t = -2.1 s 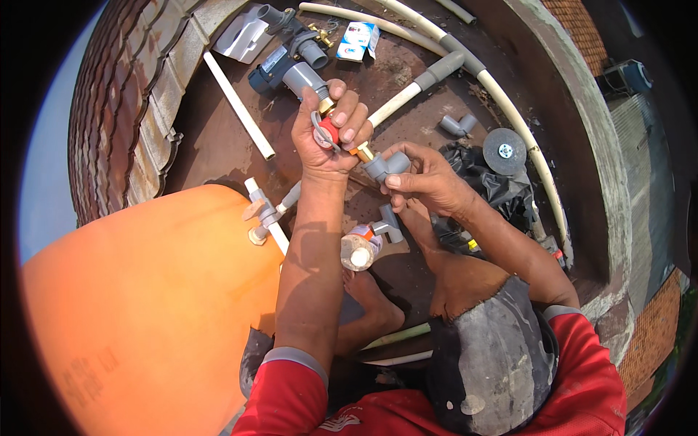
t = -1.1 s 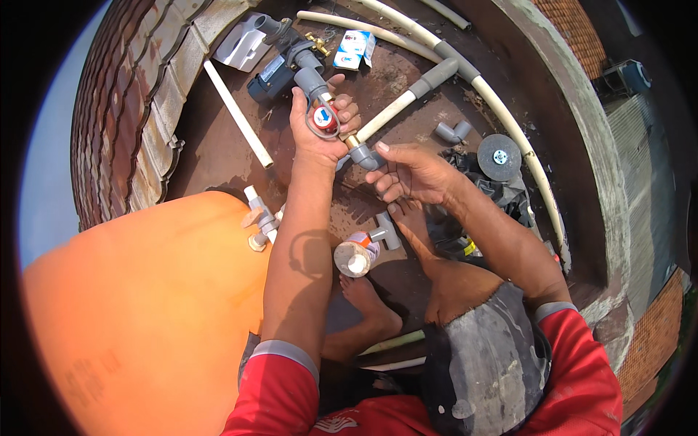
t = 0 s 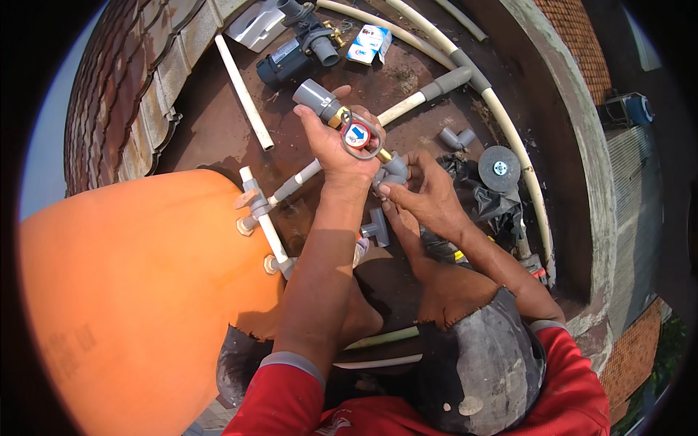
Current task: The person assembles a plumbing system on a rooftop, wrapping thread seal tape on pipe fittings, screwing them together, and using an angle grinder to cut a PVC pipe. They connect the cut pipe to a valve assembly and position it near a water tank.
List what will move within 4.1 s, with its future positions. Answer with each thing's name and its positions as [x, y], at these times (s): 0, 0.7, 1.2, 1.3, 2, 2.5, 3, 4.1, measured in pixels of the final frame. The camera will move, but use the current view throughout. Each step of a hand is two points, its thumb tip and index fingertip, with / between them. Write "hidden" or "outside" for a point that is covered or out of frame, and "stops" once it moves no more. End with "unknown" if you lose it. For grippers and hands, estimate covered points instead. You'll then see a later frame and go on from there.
red and brass valve assembly with grey fittings: [356, 134] [373, 147] [378, 147] [380, 149] [385, 148] [391, 149] [396, 159] [462, 195]
left hand: [290, 110]/[347, 89] [314, 129]/[363, 113] [320, 132]/[370, 111] [323, 135]/[371, 115] [323, 129]/[370, 112] [334, 131]/[377, 121] [344, 132]/[381, 131] [475, 175]/[460, 179]
right hand: [385, 187]/[402, 169] [403, 203]/[415, 180] [421, 197]/[431, 173] [428, 191]/[437, 171] [419, 208]/[424, 182] [427, 201]/[436, 186] [425, 210]/[435, 191] [489, 36]/[496, 40]

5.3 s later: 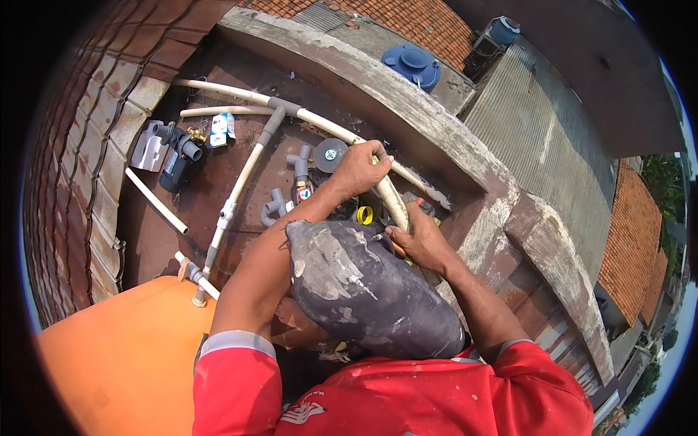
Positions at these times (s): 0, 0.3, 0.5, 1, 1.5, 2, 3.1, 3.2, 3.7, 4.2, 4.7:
short stained PVC pipe: [389, 196] [388, 185] [367, 177] [337, 206] [159, 350] outside outside outside outside outside outside
left hand: [396, 157]/[382, 157] [383, 141]/[389, 156] [383, 176]/[379, 173] [364, 223]/[351, 213] [164, 315]/[154, 300] [234, 425]/[229, 420] [284, 401]/[283, 402] [284, 405]/[283, 408] [301, 419]/[284, 405] [265, 412]/[250, 416] outside
right hand: [392, 226]/[408, 216] [378, 215]/[398, 207] [351, 211]/[366, 184] [384, 198]/[389, 178] [122, 339]/[119, 318] outside/[230, 425] [266, 403]/[263, 407] [277, 410]/[262, 416] [276, 419]/[273, 420] [263, 423]/[252, 415] outside/[247, 427]

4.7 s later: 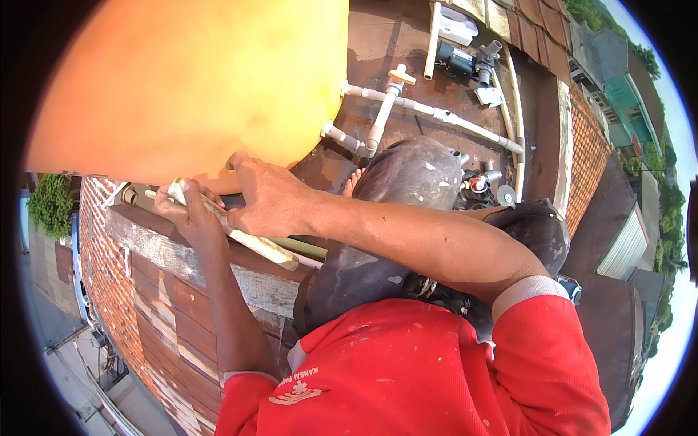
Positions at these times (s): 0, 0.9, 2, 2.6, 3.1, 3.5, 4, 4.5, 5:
short stained PVC pipe: [231, 227] [221, 189] [260, 173] [290, 136] [281, 173] [296, 147] [254, 209] [205, 196] [213, 266]
left hand: [191, 175]/[173, 175] [177, 209]/[189, 204] [235, 190]/[239, 176] [223, 192]/[231, 188] [276, 196]/[246, 186] [283, 201]/[272, 205] [275, 232]/[260, 226] [223, 177]/[206, 170] [213, 189]/[210, 196]
right hand: [232, 205]/[240, 175] [243, 196]/[260, 165] [304, 192]/[302, 170] [320, 112]/[307, 108] [334, 156]/[324, 146] [345, 98]/[344, 94] [261, 189]/[263, 177] [205, 153]/[208, 147] [191, 179]/[198, 141]

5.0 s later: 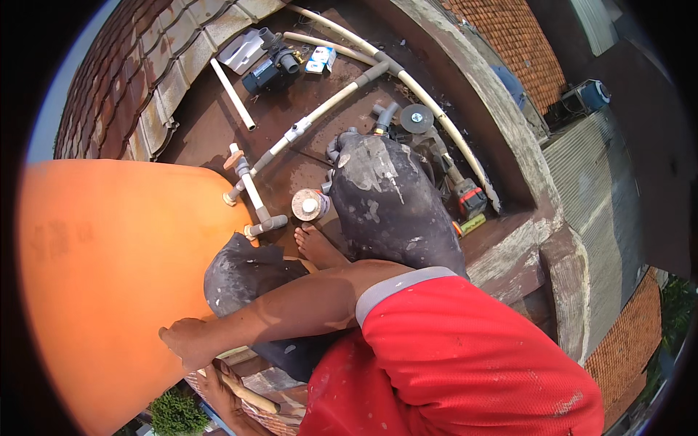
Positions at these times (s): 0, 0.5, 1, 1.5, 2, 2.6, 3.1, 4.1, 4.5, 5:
short stained PVC pipe: [238, 389] [193, 246] [333, 172] [369, 129] [366, 131] [361, 117] [363, 107] [348, 136] [345, 153] [332, 157]
long cream PVC pipe: [333, 47] [333, 47] [333, 47] [362, 49] [396, 60] [358, 30] [358, 30] [358, 30] hidden hidden
left hand: [202, 358]/[209, 358] [195, 226]/[194, 224] [345, 149]/[342, 156] [372, 104]/[374, 112] [351, 101]/[362, 108] [361, 89]/[354, 88] [349, 79]/[340, 74] [373, 136]/[366, 123] [328, 167]/[314, 157] [304, 149]/[298, 149]
right hand: [191, 362]/[178, 342] [351, 24]/[352, 23] [414, 79]/[416, 74] [424, 80]/[423, 80] [440, 95]/[447, 102] [372, 148]/[379, 138] [379, 143]/[387, 126] [382, 102]/[387, 104] [381, 157]/[387, 142] [375, 168]/[379, 156]

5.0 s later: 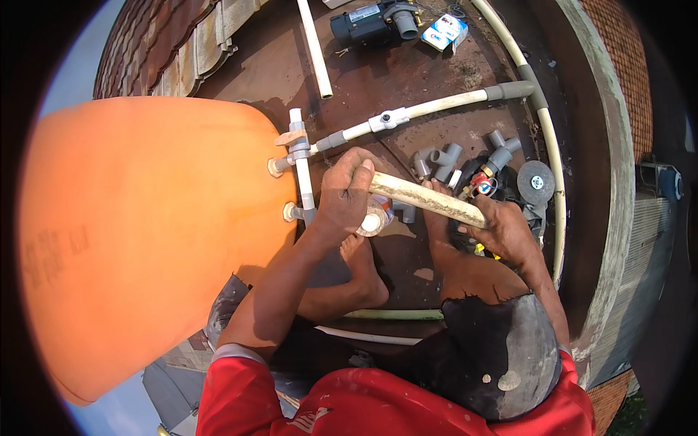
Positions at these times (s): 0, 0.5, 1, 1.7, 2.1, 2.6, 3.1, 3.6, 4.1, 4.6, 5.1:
short stained PVC pipe: [420, 196] [418, 195] [429, 193] [386, 175] [400, 183] [424, 178] [443, 173] [449, 174] [450, 175] [453, 177] [460, 199]
cordless angle grinder: [537, 221] [537, 221] [537, 221] [538, 233] [544, 239] [567, 231] [559, 237] [556, 231] [557, 229] [555, 228] [562, 240]
left hand: [387, 175]/[378, 169] [362, 153]/[366, 153] [354, 151]/[364, 147] [422, 130]/[412, 128] [441, 171]/[424, 137] [464, 173]/[453, 159] [476, 177]/[478, 169] [478, 174]/[483, 172] [483, 177]/[486, 167] [484, 181]/[487, 170] [498, 196]/[492, 189]
right hand: [463, 230]/[475, 215] [465, 228]/[475, 214] [470, 221]/[482, 214] [535, 229]/[550, 226] [536, 243]/[538, 233] [558, 251]/[554, 244] [532, 273]/[550, 252] [529, 266]/[550, 246] [530, 264]/[554, 251] [531, 262]/[554, 249] [538, 270]/[559, 259]

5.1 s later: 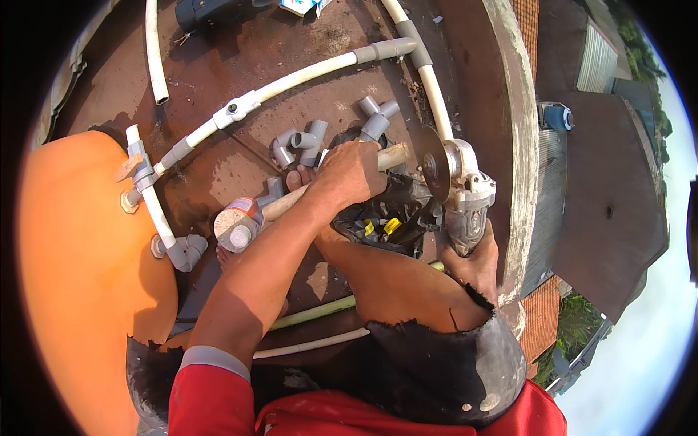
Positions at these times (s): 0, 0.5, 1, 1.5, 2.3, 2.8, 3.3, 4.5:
short stained PVC pipe: [335, 182] [351, 199] [347, 195] [347, 193] [361, 200] [361, 205] [363, 208] [360, 200]
left hand: [379, 170]/[371, 162] [382, 185]/[378, 178] [380, 183]/[380, 177] [382, 179]/[381, 175] [402, 184]/[389, 180] [400, 185]/[393, 182] [403, 190]/[397, 186] [401, 183]/[389, 177]
right hand: [444, 242]/[464, 224] [452, 255]/[474, 235] [456, 252]/[480, 233] [460, 248]/[483, 232] [466, 248]/[484, 225] [473, 241]/[489, 222] [476, 237]/[489, 222] [470, 234]/[483, 211]

